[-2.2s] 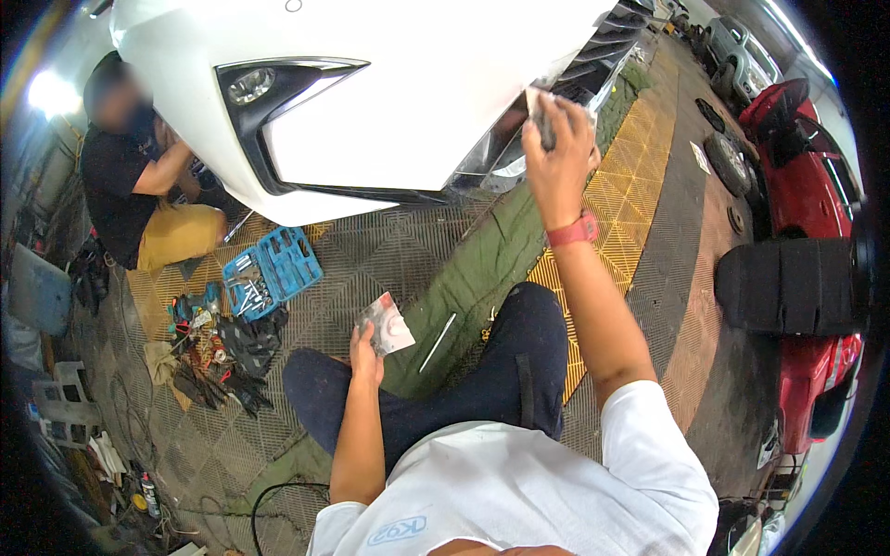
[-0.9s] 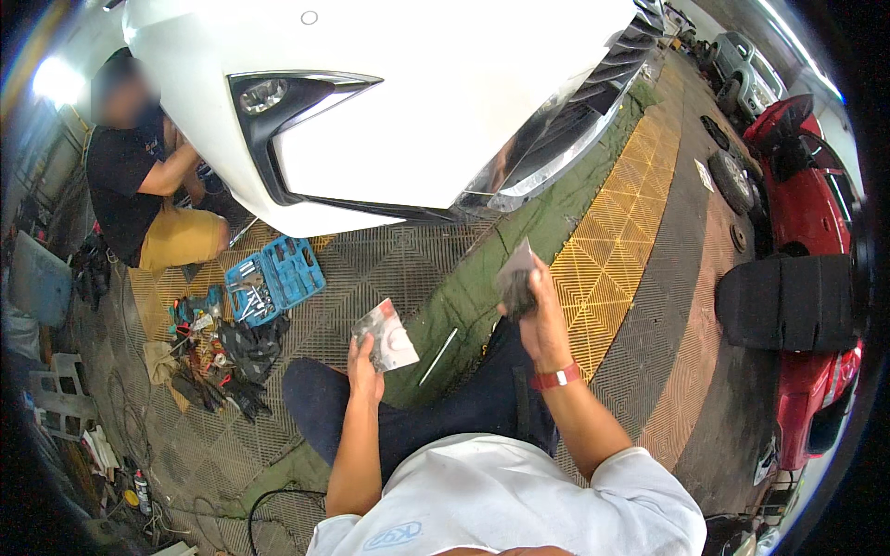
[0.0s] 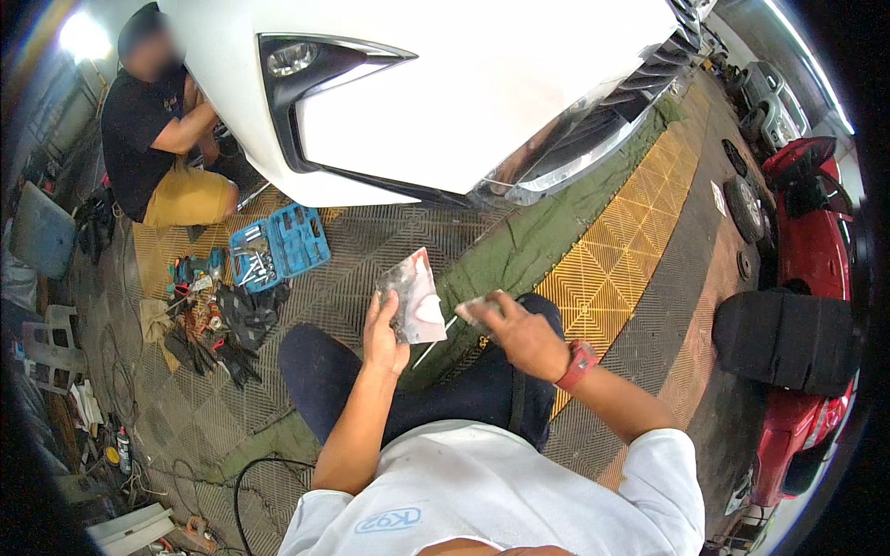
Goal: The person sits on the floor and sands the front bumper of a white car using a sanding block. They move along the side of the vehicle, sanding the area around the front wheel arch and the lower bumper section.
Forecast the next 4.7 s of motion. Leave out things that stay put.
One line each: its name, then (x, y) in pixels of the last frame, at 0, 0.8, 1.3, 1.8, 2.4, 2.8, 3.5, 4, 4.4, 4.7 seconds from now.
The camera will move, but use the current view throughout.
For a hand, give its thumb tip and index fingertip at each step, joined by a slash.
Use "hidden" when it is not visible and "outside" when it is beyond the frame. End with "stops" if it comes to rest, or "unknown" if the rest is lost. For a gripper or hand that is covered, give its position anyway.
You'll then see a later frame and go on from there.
metal filler spreader with red-stained corner: (412, 297) (396, 311) (391, 314) (409, 334) hidden hidden hidden hidden hidden hidden
gray metal filler spreader: (480, 310) (533, 65) (561, 150) (553, 217) outside hidden hidden hidden hidden hidden
left hand: (392, 291)/(397, 277) (377, 307)/(386, 299) (374, 308)/(380, 300) (386, 327)/(395, 322) unknown
right hand: (499, 336)/(472, 306) (507, 96)/(495, 64) (539, 181)/(525, 152) (535, 236)/(537, 205) unknown

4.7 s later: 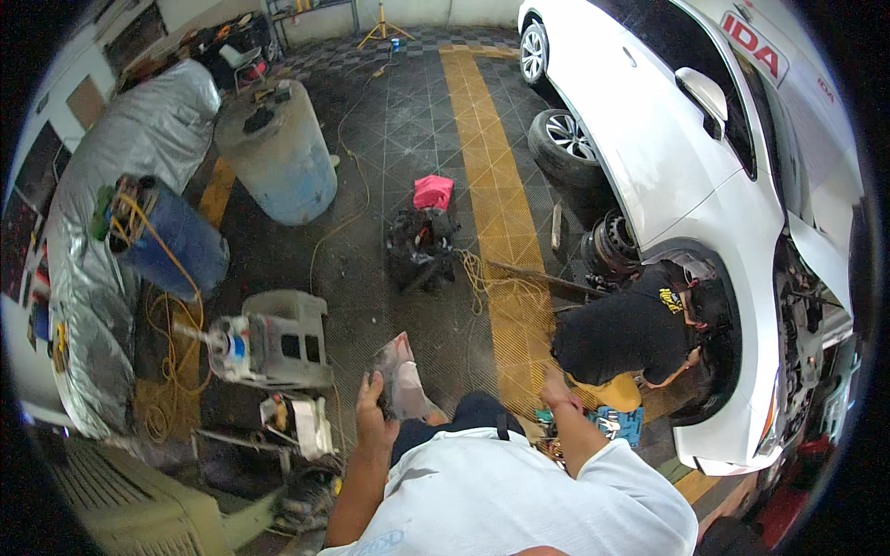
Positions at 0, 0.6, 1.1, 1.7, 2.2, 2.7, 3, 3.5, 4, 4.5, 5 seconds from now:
metal filler spreader with red-stained corner: (398, 379) (326, 183) (345, 94) (375, 48) (401, 25) (446, 12) (461, 12) (487, 9) (505, 10) stops
gray metal filler spreader: (461, 357) (417, 155) (402, 88) (400, 37) (426, 16) (468, 26) (482, 48) (514, 24) (507, 25) (524, 25) (517, 19)
left hand: (375, 374)/(383, 361) (308, 180)/(317, 178) (338, 88)/(344, 92) (369, 41)/(372, 45) (399, 20)/(395, 26) (442, 8)/(446, 11) (457, 9)/(461, 12) (485, 5)/(488, 8) (505, 6)/(508, 10) (507, 11)/(510, 17) (506, 13)/(510, 17)
right hand: (532, 387)/(539, 371) (473, 261)/(476, 250) (405, 83)/(412, 84) (398, 43)/(398, 35) (420, 20)/(413, 16) (467, 29)/(471, 24) (480, 45)/(484, 50) (511, 22)/(521, 27) (506, 22)/(509, 27) (524, 23)/(528, 28) (516, 17)/(517, 20)

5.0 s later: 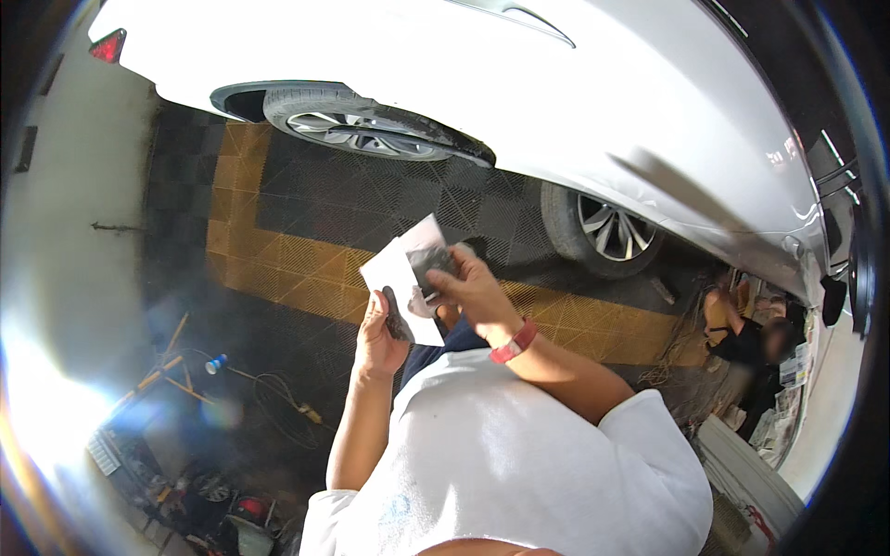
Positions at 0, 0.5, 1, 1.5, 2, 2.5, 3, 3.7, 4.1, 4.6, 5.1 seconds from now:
metal filler spreader with red-stained corner: (400, 293) (376, 306) (440, 235) (434, 213) (437, 218) (460, 221) (439, 207) (444, 192) (462, 194) stops
gray metal filler spreader: (428, 254) (392, 270) (454, 211) (446, 196) (451, 200) (478, 199) (493, 219) (563, 194) (470, 123) (465, 119) (441, 115)
left hand: (375, 293)/(393, 273) (358, 313)/(366, 293) (425, 235)/(434, 225) (425, 216)/(432, 204) (428, 219)/(435, 206) (451, 223)/(459, 207) (430, 214)/(422, 197) (433, 194)/(436, 183) (452, 192)/(456, 185) stops
right hand: (433, 270)/(427, 256) (460, 300)/(460, 292) (486, 209)/(488, 204) (426, 200)/(440, 179) (475, 157)/(497, 158) (485, 209)/(483, 195) (492, 228)/(476, 223) (569, 200)/(550, 187) (485, 135)/(462, 127) (474, 134)/(464, 125) (459, 131)/(448, 127)

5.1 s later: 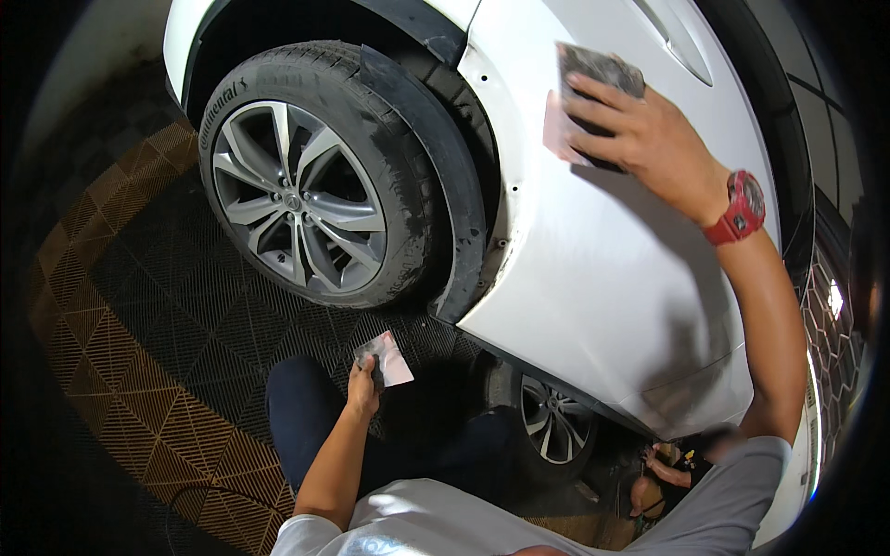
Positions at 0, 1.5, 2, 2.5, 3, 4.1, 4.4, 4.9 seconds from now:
metal filler spreader with red-stained corner: (384, 360) (384, 363) (381, 366) (371, 358) (453, 353) (372, 344) (387, 367) (383, 364)
gray metal filler spreader: (601, 106) (582, 103) (571, 113) (641, 198) (491, 368) (628, 267) (630, 154) (610, 143)
left hand: (370, 354)/(374, 348) (371, 355)/(374, 349) (371, 358)/(374, 351) (360, 352)/(359, 345) (448, 350)/(437, 333) (355, 346)/(363, 336) (373, 362)/(378, 357) (369, 358)/(374, 351)
right hand: (605, 141)/(587, 135) (594, 136)/(571, 131) (584, 146)/(565, 140) (642, 231)/(617, 220) (489, 396)/(467, 380) (636, 305)/(593, 283) (637, 185)/(594, 171) (607, 183)/(584, 175)

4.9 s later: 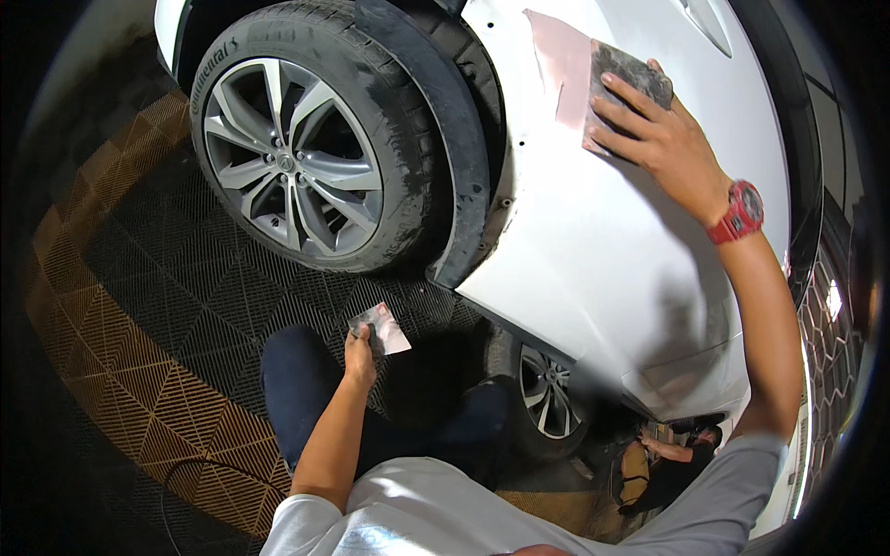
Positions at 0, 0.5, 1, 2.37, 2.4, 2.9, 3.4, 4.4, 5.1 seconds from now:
metal filler spreader with red-stained corner: (380, 331) (381, 329) (381, 329) (380, 333) (380, 333) (377, 331) (378, 331) (382, 330) (430, 327)
gray metal filler spreader: (626, 100) (615, 86) (609, 83) (587, 101) (589, 101) (659, 149) (553, 22) (563, 314) (482, 348)
left hand: (365, 324)/(370, 318) (366, 322)/(372, 317) (367, 322)/(372, 317) (366, 325)/(368, 319) (365, 325)/(368, 320) (364, 325)/(366, 319) (364, 324)/(367, 318) (372, 322)/(370, 317) (413, 320)/(415, 309)
right hand: (621, 142)/(597, 132) (622, 127)/(597, 124) (621, 122)/(593, 116) (585, 144)/(569, 131) (589, 146)/(572, 133) (652, 184)/(630, 167) (550, 50)/(558, 35) (560, 341)/(544, 312) (483, 379)/(483, 352)

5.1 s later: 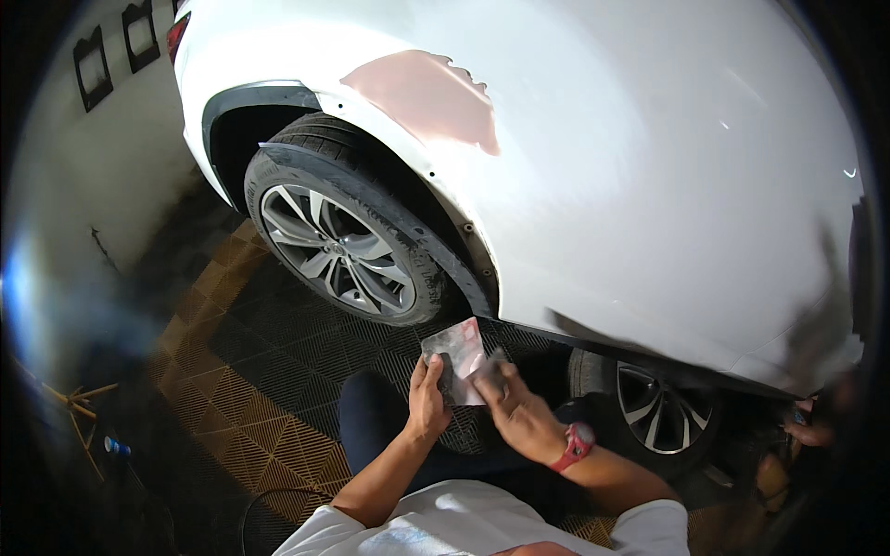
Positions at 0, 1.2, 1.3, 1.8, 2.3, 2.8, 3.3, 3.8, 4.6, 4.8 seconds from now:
metal filler spreader with red-stained corner: (456, 361) (439, 383) (439, 382) (436, 375) (439, 387) (434, 384) (436, 376) (448, 397) (452, 388) (452, 386)
gray metal filler spreader: (491, 375) (509, 52) (467, 33) (580, 258) (511, 393) (486, 404) (504, 391) (508, 218) (409, 119) (368, 95)
left hand: (433, 358)/(441, 348) (423, 378)/(434, 375) (424, 375)/(434, 373) (421, 371)/(436, 364) (426, 370)/(442, 360) (413, 374)/(412, 365) (422, 368)/(430, 358) (435, 386)/(448, 383) (437, 379)/(451, 374) (438, 378)/(451, 372)
right hand: (503, 406)/(484, 379) (495, 110)/(477, 79) (455, 84)/(446, 55) (632, 269)/(589, 231) (521, 390)/(518, 369) (488, 424)/(468, 417) (520, 397)/(511, 370) (508, 240)/(514, 222) (414, 126)/(424, 104) (366, 92)/(377, 76)

